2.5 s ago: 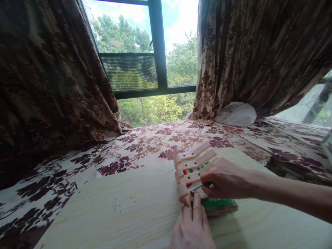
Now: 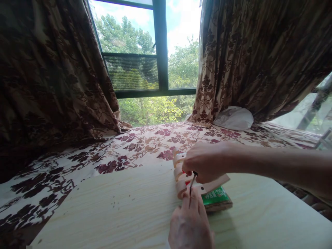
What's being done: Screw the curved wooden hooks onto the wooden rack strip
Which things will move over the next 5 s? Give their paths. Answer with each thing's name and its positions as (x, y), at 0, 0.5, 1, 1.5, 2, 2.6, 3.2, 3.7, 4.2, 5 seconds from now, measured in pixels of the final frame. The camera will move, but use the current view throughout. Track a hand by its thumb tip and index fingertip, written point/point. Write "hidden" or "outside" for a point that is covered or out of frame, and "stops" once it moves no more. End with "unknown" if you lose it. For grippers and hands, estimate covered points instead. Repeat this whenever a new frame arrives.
black-handled screwdriver: (195, 175) (190, 176) (191, 172) (191, 173) (189, 168) (190, 168) (193, 173) (194, 185) (194, 185) (194, 171)
left hand: (208, 227)/(197, 191) (211, 231)/(199, 191) (209, 229)/(198, 191) (209, 226)/(199, 191) (210, 220)/(199, 191) (210, 222)/(199, 191) (203, 219)/(199, 191) (193, 206)/(199, 193) (197, 205)/(200, 193) (201, 212)/(200, 190)
right hand: (199, 176)/(195, 177) (194, 179)/(193, 177) (197, 171)/(194, 175) (196, 173)/(192, 175) (192, 169)/(189, 170) (191, 171)/(190, 168) (200, 168)/(200, 172) (203, 175)/(210, 184) (200, 179)/(199, 183) (201, 168)/(193, 173)

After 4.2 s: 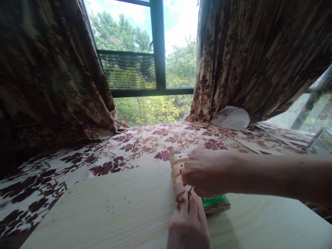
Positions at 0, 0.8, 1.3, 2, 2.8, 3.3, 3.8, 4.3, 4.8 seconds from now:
black-handled screwdriver: (191, 189) (191, 174) (189, 172) (187, 174) (191, 175) (189, 172) (189, 172) (189, 174) (188, 175)
left hand: (195, 209)/(197, 195) (199, 216)/(198, 192) (200, 216)/(198, 192) (200, 214)/(198, 193) (199, 220)/(198, 192) (198, 216)/(197, 193) (199, 218)/(198, 191) (202, 228)/(199, 194) (197, 229)/(187, 195)
right hand: (197, 182)/(197, 186) (198, 171)/(190, 176) (196, 168)/(190, 178) (189, 172)/(190, 176) (198, 170)/(191, 174) (198, 170)/(190, 174) (195, 172)/(190, 174) (194, 173)/(188, 172) (191, 172)/(190, 172)

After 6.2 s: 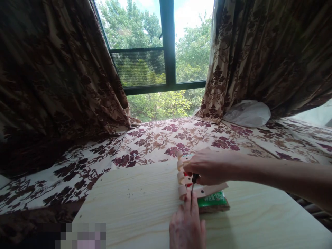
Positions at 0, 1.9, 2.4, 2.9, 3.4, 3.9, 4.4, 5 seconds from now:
black-handled screwdriver: (194, 181) hidden hidden (193, 195) (194, 188) (192, 186) (193, 183) (194, 184)
left hand: (194, 222)/(193, 192) (188, 208)/(195, 192) (190, 208)/(196, 195) (195, 213)/(195, 192) (195, 214)/(194, 192) (195, 214)/(194, 191) (193, 214)/(193, 191) (191, 211)/(192, 189)

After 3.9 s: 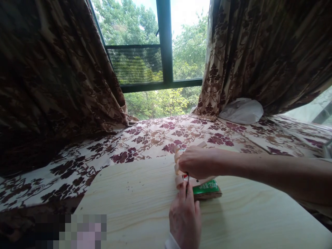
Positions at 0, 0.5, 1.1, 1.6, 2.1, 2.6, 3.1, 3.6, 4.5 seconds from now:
black-handled screwdriver: (188, 176) (188, 173) (190, 174) (190, 185) (191, 185) (188, 180) (188, 191) (186, 193) (187, 195)
wooden rack with curved hooks: (190, 167) (190, 169) (190, 168) (190, 170) (191, 171) (188, 175) (188, 181) stops
left hand: (190, 203)/(190, 182) (189, 203)/(189, 182) (187, 200)/(188, 181) (190, 201)/(188, 180) (195, 192)/(191, 181) (181, 203)/(186, 188) (182, 214)/(186, 198) (184, 214)/(187, 199) (184, 216)/(188, 199)
right hand: (191, 171)/(190, 174) (192, 167)/(192, 170) (191, 169)/(190, 170) (187, 181)/(183, 170) (189, 181)/(185, 169) (192, 184)/(191, 178) (192, 188)/(191, 187) (190, 187)/(197, 192) (194, 187)/(199, 195)

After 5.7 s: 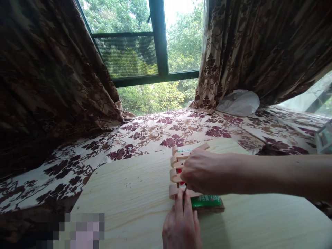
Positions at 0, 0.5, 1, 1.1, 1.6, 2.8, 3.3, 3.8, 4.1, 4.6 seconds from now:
black-handled screwdriver: (186, 189) (187, 186) (187, 185) (187, 185) (187, 185) (187, 185) (187, 185) (187, 184) (187, 187) (205, 184)
left hand: (184, 209)/(187, 191) (185, 209)/(187, 191) (186, 209)/(188, 191) (186, 209)/(187, 192) (187, 209)/(188, 192) (186, 209)/(187, 191) (186, 210)/(187, 190) (187, 210)/(188, 190) (187, 210)/(189, 190) (185, 211)/(189, 199)
right hand: (192, 180)/(198, 185) (193, 179)/(197, 183) (192, 176)/(197, 182) (192, 177)/(198, 182) (192, 178)/(198, 182) (192, 179)/(192, 181) (190, 178)/(196, 180) (192, 179)/(195, 181) (194, 180)/(195, 184) (212, 185)/(217, 191)

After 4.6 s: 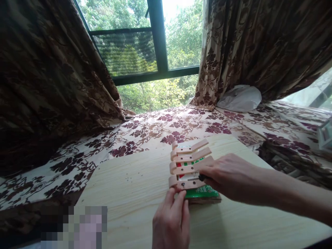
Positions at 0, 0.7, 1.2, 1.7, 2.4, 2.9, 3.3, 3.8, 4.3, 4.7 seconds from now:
black-handled screwdriver: (201, 178) (188, 188) (186, 190) (185, 192) (185, 191) (208, 180) (197, 182) (186, 184) (182, 188) (183, 179)
left hand: (182, 202)/(186, 191) (173, 187)/(171, 180) (179, 191)/(178, 192) (180, 191)/(179, 195) (178, 193)/(175, 185) (194, 223)/(189, 194) (192, 215)/(185, 188) (190, 215)/(186, 188) (190, 213)/(186, 190) (188, 213)/(185, 188)
right hand: (208, 178)/(213, 183) (202, 208)/(187, 185) (196, 210)/(185, 186) (195, 210)/(187, 184) (199, 206)/(188, 186) (214, 185)/(201, 176) (199, 184)/(205, 189) (189, 180)/(198, 185) (186, 181)/(190, 187) (190, 175)/(190, 179)

